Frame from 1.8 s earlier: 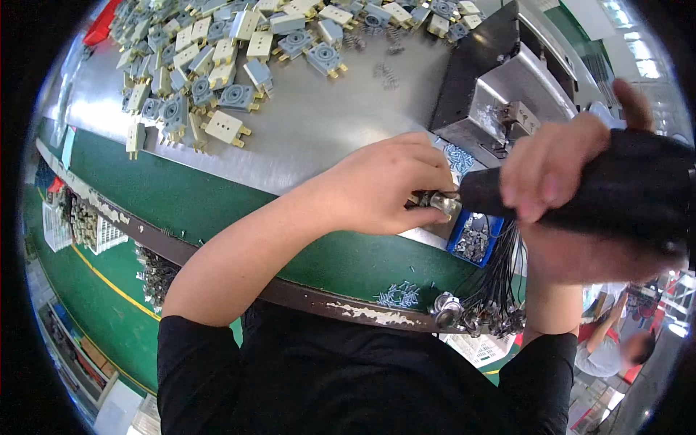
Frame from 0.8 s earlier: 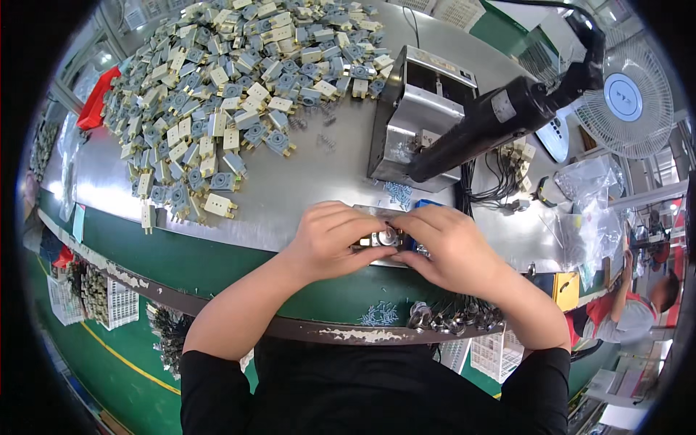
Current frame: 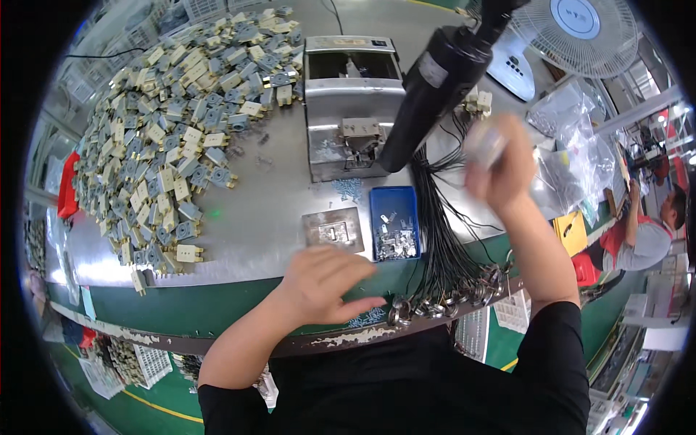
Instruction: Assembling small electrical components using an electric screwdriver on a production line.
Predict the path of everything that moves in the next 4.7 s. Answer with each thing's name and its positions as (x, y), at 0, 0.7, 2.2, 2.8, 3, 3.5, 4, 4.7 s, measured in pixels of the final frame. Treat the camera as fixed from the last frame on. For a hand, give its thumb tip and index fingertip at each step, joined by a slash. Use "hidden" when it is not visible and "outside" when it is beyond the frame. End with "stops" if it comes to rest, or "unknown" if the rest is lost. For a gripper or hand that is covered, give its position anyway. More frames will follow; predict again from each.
round metal cap with black lead: hidden hidden (377, 289) (376, 288) (361, 265) (437, 280) (480, 192) (324, 248)
left hand: (378, 295)/(371, 267) (382, 303)/(375, 290) (396, 299)/(396, 282) (395, 293)/(396, 278) (390, 278)/(389, 260) (425, 304)/(436, 267) (412, 324)/(422, 279) (332, 249)/(331, 240)
right hand: (465, 143)/(469, 129) (432, 201)/(445, 206) (437, 272)/(443, 253) (442, 276)/(456, 264) (447, 282)/(452, 275) (457, 271)/(461, 262) (493, 193)/(489, 195) (368, 239)/(359, 233)

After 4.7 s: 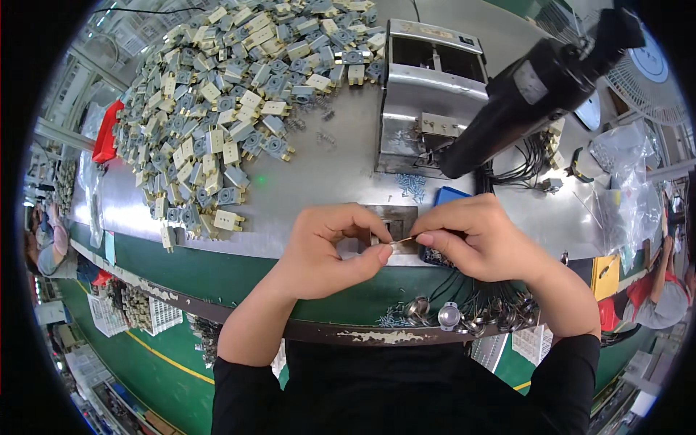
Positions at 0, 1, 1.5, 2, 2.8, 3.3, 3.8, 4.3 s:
round metal cap with black lead: (375, 244) (396, 264) (395, 249) (395, 232) (403, 258) (399, 228) (453, 239) (396, 253)
cream and grey switch body: (227, 221) (227, 221) (227, 221) (227, 221) (227, 221) (227, 221) (235, 230) (243, 240)
left hand: (383, 246)/(384, 236) (396, 284)/(407, 252) (404, 265)/(383, 248) (379, 231)/(387, 223) (394, 252)/(410, 252) (401, 235)/(396, 220) (284, 228)/(276, 197) (258, 255)/(243, 230)
right hand: (423, 243)/(416, 236) (418, 264)/(425, 252) (413, 244)/(419, 241) (415, 236)/(403, 216) (435, 258)/(410, 242) (430, 241)/(402, 216) (468, 245)/(456, 219) (456, 240)/(455, 232)

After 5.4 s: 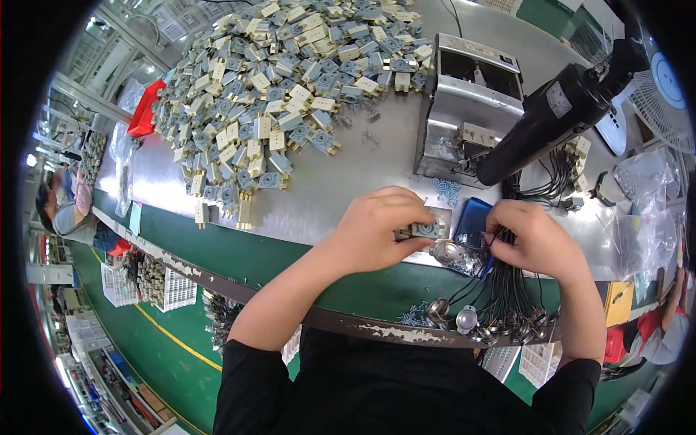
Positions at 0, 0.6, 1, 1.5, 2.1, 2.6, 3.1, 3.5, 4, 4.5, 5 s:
round metal cap with black lead: (445, 251) (452, 258) (446, 259) (442, 205) (420, 197) (425, 210) (479, 231) (461, 220) (433, 221) (433, 209) (437, 209)
left hand: (421, 242)/(426, 219) (404, 180)/(403, 167) (397, 178)/(400, 168) (410, 199)/(420, 194) (397, 192)/(408, 178) (385, 178)/(395, 161) (427, 244)/(433, 227) (424, 240)/(423, 223) (425, 246)/(429, 210) (424, 232)/(430, 211) (416, 240)/(418, 223)
right hand: (497, 245)/(492, 230) (501, 246)/(484, 240) (488, 256)/(475, 251) (440, 229)/(446, 205) (431, 210)/(434, 197) (445, 217)/(447, 202) (495, 234)/(482, 231) (484, 225)/(474, 219) (463, 229)/(457, 218) (462, 219)/(455, 209) (466, 220)/(458, 209)

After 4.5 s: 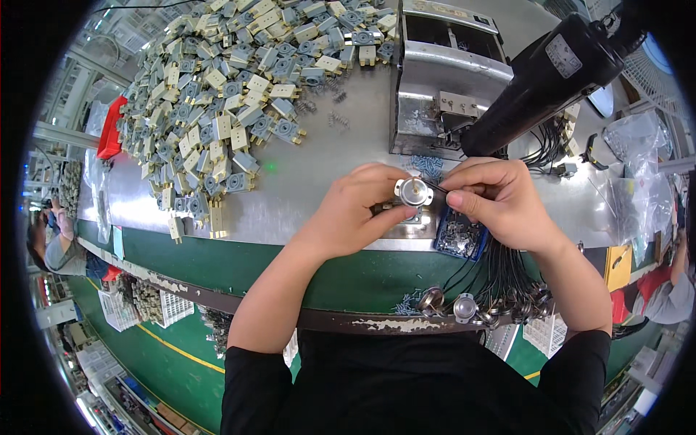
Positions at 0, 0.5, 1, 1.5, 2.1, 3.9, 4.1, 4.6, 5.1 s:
black electric screwdriver: (541, 85) (541, 85) (541, 85) (541, 85) (541, 85) (541, 85) (541, 85) (530, 87) (546, 46)
round metal cap with black lead: (413, 191) (418, 191) (408, 197) (407, 211) (411, 215) stops
left hand: (406, 216)/(410, 192) (399, 226)/(399, 206) (411, 221)/(412, 174) (407, 228)/(410, 197) (411, 230)/(411, 203) (414, 230)/(412, 202) (410, 229)/(416, 205) stops
right hand: (447, 199)/(438, 188) (451, 200)/(441, 189) (444, 201)/(434, 192) (441, 210)/(431, 202) (437, 215)/(429, 205) (431, 206)/(417, 181) (444, 204)/(446, 183) (613, 101)/(484, 40) (645, 76)/outside

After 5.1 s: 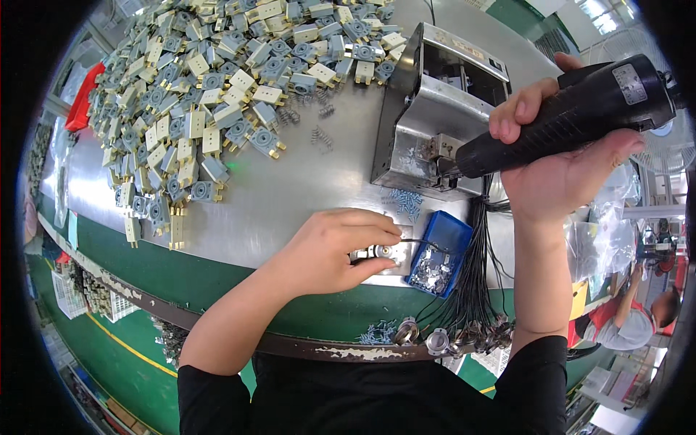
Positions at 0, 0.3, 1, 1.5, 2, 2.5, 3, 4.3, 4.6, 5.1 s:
black electric screwdriver: (565, 117) (561, 119) (548, 194) (528, 217) (522, 244) (583, 129) (563, 115) (564, 122) (567, 128) (551, 128)
right hand: (649, 169)/(551, 53) (648, 151)/(537, 55) (651, 246)/(510, 90) (610, 304)/(475, 138) (576, 350)/(476, 197) (669, 183)/(567, 57) (651, 153)/(542, 53) (651, 171)/(541, 57) (647, 190)/(537, 67) (655, 168)/(517, 58)

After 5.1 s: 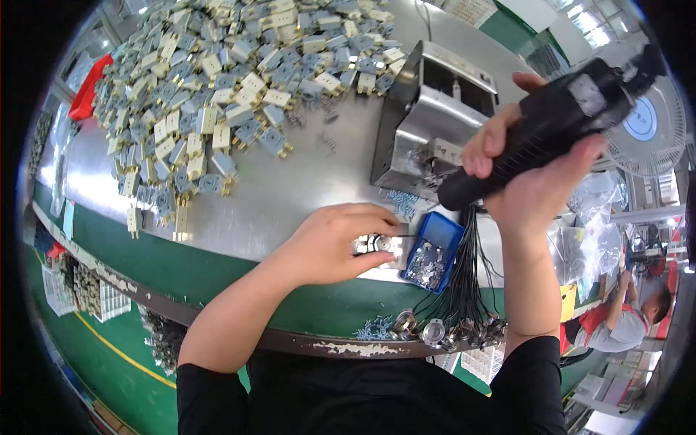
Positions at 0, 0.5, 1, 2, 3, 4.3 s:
black electric screwdriver: (535, 133) (518, 164) (517, 186) (511, 134) (491, 129) (491, 129)
round metal cap with black lead: (383, 243) (385, 241) (383, 240) (388, 257) (393, 250) hidden
cream and grey switch body: (368, 245) (377, 244) (378, 243) (374, 258) (379, 254) (552, 167)
left hand: (385, 258)/(390, 234) (390, 257)/(394, 232) (391, 255)/(394, 229) (389, 264)/(395, 245) (388, 260)/(384, 245) (399, 347)/(415, 322)
right hand: (622, 153)/(505, 72) (582, 210)/(439, 95) (573, 267)/(428, 136) (591, 151)/(480, 76) (402, 267)/(404, 236) (467, 260)/(477, 252)

